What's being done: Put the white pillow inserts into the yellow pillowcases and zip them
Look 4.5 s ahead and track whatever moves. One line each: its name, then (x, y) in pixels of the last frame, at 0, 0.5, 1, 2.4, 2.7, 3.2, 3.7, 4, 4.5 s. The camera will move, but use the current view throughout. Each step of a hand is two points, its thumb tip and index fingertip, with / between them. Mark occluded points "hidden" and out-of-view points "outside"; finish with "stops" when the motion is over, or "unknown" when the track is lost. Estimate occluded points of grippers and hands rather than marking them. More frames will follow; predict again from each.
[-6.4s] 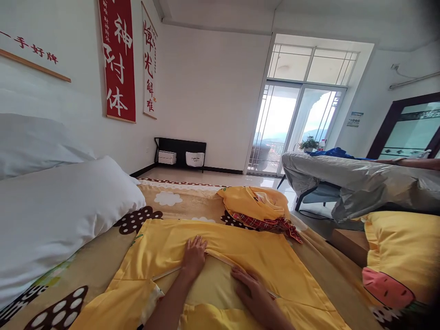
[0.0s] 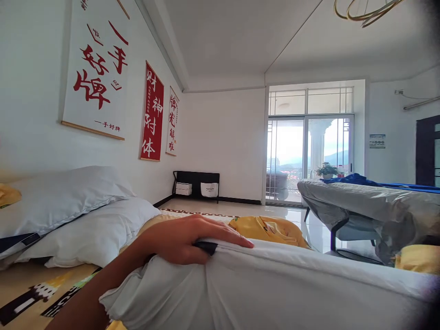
white pillow insert with navy trim: (275, 293) (273, 293) (286, 289) (270, 292) (282, 297) (287, 293) (291, 303) (291, 304) (282, 300)
left hand: (201, 259)/(254, 249) (217, 264)/(248, 238) (217, 264)/(236, 244) outside/(162, 297) outside/(177, 314) outside/(185, 307) (187, 320)/(183, 309) (189, 318)/(185, 306) (185, 324)/(182, 318)

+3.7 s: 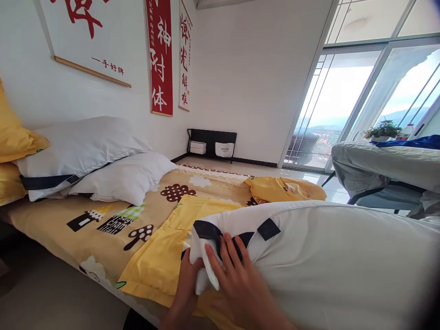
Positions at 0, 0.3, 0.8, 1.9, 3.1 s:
white pillow insert with navy trim: (323, 261) (322, 262) (312, 257) (324, 263) (329, 266)
left hand: (207, 253)/(203, 243) (210, 254)/(205, 243) (206, 256)/(203, 249) (213, 256)/(221, 243) (237, 283)/(229, 250)
right hand: (205, 301)/(206, 244) (203, 277)/(206, 243) (215, 260)/(207, 234) (220, 272)/(217, 254) (240, 275)/(236, 255)

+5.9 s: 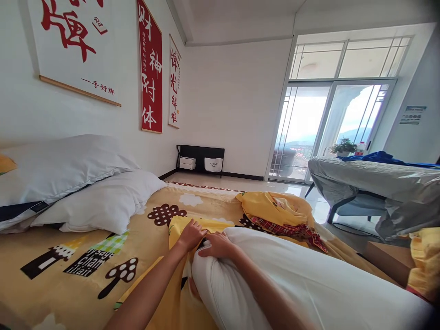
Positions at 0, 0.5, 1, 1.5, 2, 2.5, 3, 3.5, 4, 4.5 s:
yellow pillowcase: (177, 280) (192, 231) (196, 229) (201, 227) (217, 225) (202, 235) (211, 290) (227, 301) (198, 274) (188, 260)
white pillow insert with navy trim: (302, 284) (295, 280) (289, 280) (294, 270) (302, 280) (313, 277) (327, 273) (323, 278) (350, 307) (333, 298)
left hand: (202, 234)/(204, 234) (198, 231)/(202, 231) (204, 239)/(203, 242) (209, 222)/(211, 221) (208, 236)/(214, 231) (187, 258)/(192, 249) (199, 258)/(205, 260) (214, 294)/(210, 297) (224, 280)/(217, 290) outside/(198, 328)
right hand: (200, 253)/(203, 241) (201, 256)/(200, 253) (223, 233)/(220, 227) (228, 248)/(225, 242) (237, 232)/(233, 230) unknown

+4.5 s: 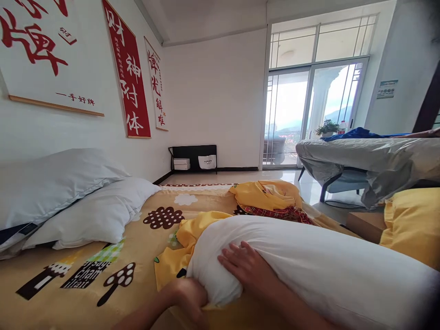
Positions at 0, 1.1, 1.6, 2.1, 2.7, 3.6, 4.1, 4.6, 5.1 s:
yellow pillowcase: (180, 257) hidden (174, 271) (178, 259) (181, 189) (166, 207) (175, 208) (192, 208) (187, 208)
white pillow insert with navy trim: (306, 266) (311, 268) (299, 273) (300, 275) (338, 261) (303, 256) (315, 263) (312, 260) (309, 258)
right hand: (231, 266)/(222, 260) (260, 254)/(246, 248) (266, 306)/(258, 298) (260, 227)/(267, 229) (278, 197)/(275, 208) (252, 220)/(260, 208) (257, 233)/(244, 221) (257, 223)/(260, 215) (274, 220)/(279, 216)

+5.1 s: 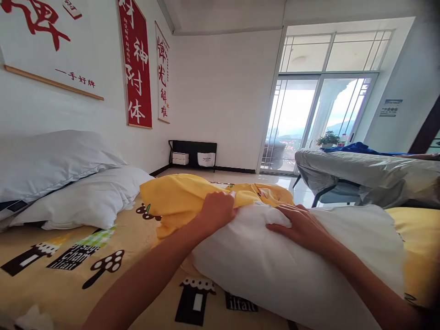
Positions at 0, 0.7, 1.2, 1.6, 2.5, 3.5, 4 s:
yellow pillowcase: (182, 202) (198, 204) (202, 230) (205, 239) (217, 221) (210, 218) (214, 213)
white pillow insert with navy trim: (296, 261) (300, 270) (319, 279) (296, 270) (285, 268) (280, 262) (281, 258)
left hand: (232, 204)/(231, 200) (242, 226)/(244, 222) (261, 279)/(258, 281) (144, 222)/(138, 210) (137, 164)/(138, 160) (153, 181)/(156, 188) (165, 203)/(165, 205)
right hand: (267, 222)/(272, 219) (267, 218)/(268, 214) (234, 193)/(233, 180) (228, 209)/(233, 213) (273, 186)/(275, 192) (285, 208)/(279, 207) (284, 192)/(279, 191)

